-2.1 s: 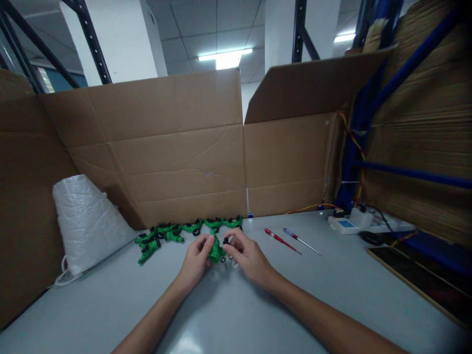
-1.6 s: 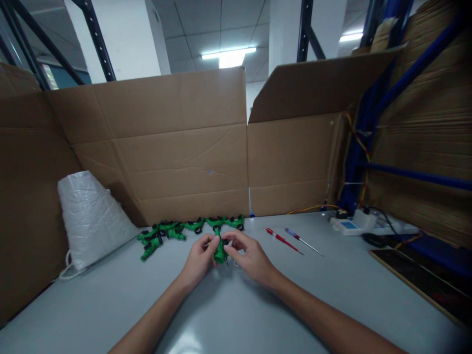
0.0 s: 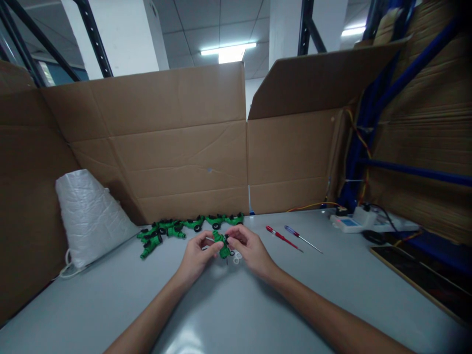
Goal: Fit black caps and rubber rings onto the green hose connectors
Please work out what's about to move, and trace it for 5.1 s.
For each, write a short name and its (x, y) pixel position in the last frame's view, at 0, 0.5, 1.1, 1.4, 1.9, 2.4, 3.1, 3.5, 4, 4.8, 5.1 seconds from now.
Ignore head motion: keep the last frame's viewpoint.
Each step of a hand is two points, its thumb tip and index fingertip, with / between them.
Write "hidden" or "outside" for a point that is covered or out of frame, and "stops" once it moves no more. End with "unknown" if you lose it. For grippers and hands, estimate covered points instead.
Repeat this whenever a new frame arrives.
green Y-shaped hose connector: (222, 245) (221, 245) (222, 247) (222, 248) (223, 251) (224, 252) (222, 238) (226, 236) (229, 237) (232, 239) (232, 239)
left hand: (225, 244)/(219, 242) (223, 244)/(221, 239) (224, 244)/(221, 245) (225, 246)/(221, 246) (226, 249)/(218, 251) (227, 250)/(218, 252) (215, 235)/(217, 232) (218, 237)/(220, 231) (222, 240)/(223, 236) (222, 240)/(227, 246) (222, 240)/(224, 249)
right hand: (228, 238)/(228, 237) (228, 238)/(231, 240) (226, 241)/(231, 242) (226, 243)/(231, 243) (228, 246)/(235, 247) (228, 246)/(235, 247) (232, 232)/(237, 226) (224, 241)/(230, 229) (224, 244)/(230, 234) unknown

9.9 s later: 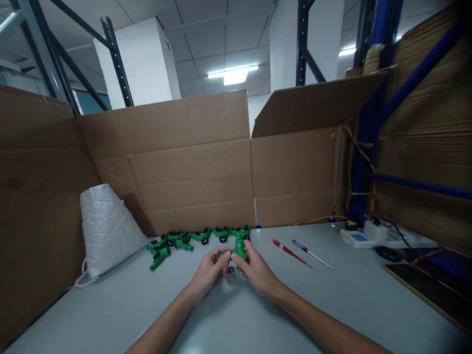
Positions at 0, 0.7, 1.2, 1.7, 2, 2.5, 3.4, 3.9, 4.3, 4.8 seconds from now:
green Y-shaped hose connector: (237, 251) (237, 251) (235, 250) (234, 249) (234, 253) (235, 259) (231, 257) (228, 256) (220, 250) (224, 260)
left hand: (230, 253)/(233, 252) (233, 256)/(234, 254) (232, 255)/(232, 253) (231, 253)/(231, 253) (232, 254)/(229, 254) (233, 256)/(230, 256) (226, 249)/(226, 245) (223, 246)/(222, 247) (216, 241)/(213, 235) (222, 249)/(220, 245)

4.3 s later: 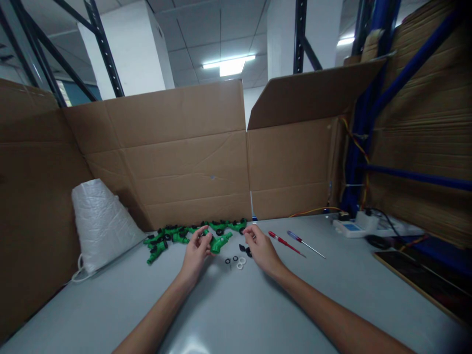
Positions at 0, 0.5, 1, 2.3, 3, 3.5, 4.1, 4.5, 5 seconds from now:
green Y-shaped hose connector: (216, 243) (220, 253) (225, 259) (231, 283) (237, 283) stops
left hand: (212, 235)/(209, 229) (218, 242)/(217, 239) (220, 248)/(221, 244) (229, 271)/(226, 271) (229, 270)/(226, 270) (229, 269)/(226, 270) (230, 269)/(227, 270) (230, 264)/(226, 268) (217, 246)/(214, 255)
right hand: (245, 233)/(244, 236) (229, 255)/(231, 251) (231, 267)/(231, 257) (239, 286)/(237, 276) (237, 271)/(239, 270) (262, 225)/(263, 230) (287, 227)/(283, 223) (289, 230)/(286, 225) (290, 232)/(286, 226)

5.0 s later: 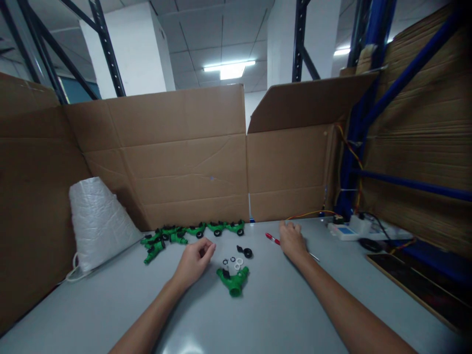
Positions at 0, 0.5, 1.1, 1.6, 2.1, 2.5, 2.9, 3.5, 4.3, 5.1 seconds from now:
blue-handled screwdriver: (311, 255) (311, 255) (311, 255) (303, 248) (296, 243) (298, 241) (279, 219) (275, 245) (269, 248) (269, 248)
left hand: (215, 246)/(212, 256) (218, 251)/(217, 260) (218, 253)/(218, 261) (217, 252)/(216, 261) (215, 252)/(215, 259) (214, 252)/(213, 258) (214, 259)/(215, 263) (213, 261)/(221, 265) (207, 255)/(211, 260) (212, 258)/(218, 262)
right hand: (287, 235)/(283, 228) (287, 237)/(283, 230) (287, 237)/(282, 232) (285, 237)/(286, 231) (291, 240)/(289, 238) (294, 237)/(291, 237) (273, 219)/(272, 213) (261, 244)/(263, 245) (229, 272)/(229, 268) (232, 272)/(232, 270)

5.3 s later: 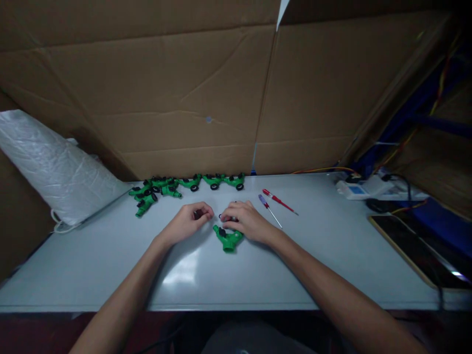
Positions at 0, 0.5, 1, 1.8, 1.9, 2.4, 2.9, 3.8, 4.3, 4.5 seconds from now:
green Y-shaped hose connector: (229, 240) (229, 240) (229, 240) (234, 238) stops
left hand: (211, 216)/(214, 219) (211, 218)/(213, 220) (217, 220)/(217, 221) (229, 236)/(226, 226) (231, 236)/(228, 227) (232, 236)/(232, 228) (232, 240)/(232, 233) (228, 240)/(223, 231) stops
right hand: (224, 225)/(223, 224) (223, 228)/(220, 227) (229, 223)/(230, 226) (233, 218)/(235, 218) (234, 218)/(236, 218) (242, 209)/(237, 212) (233, 207)/(230, 210) (226, 229)/(224, 233) stops

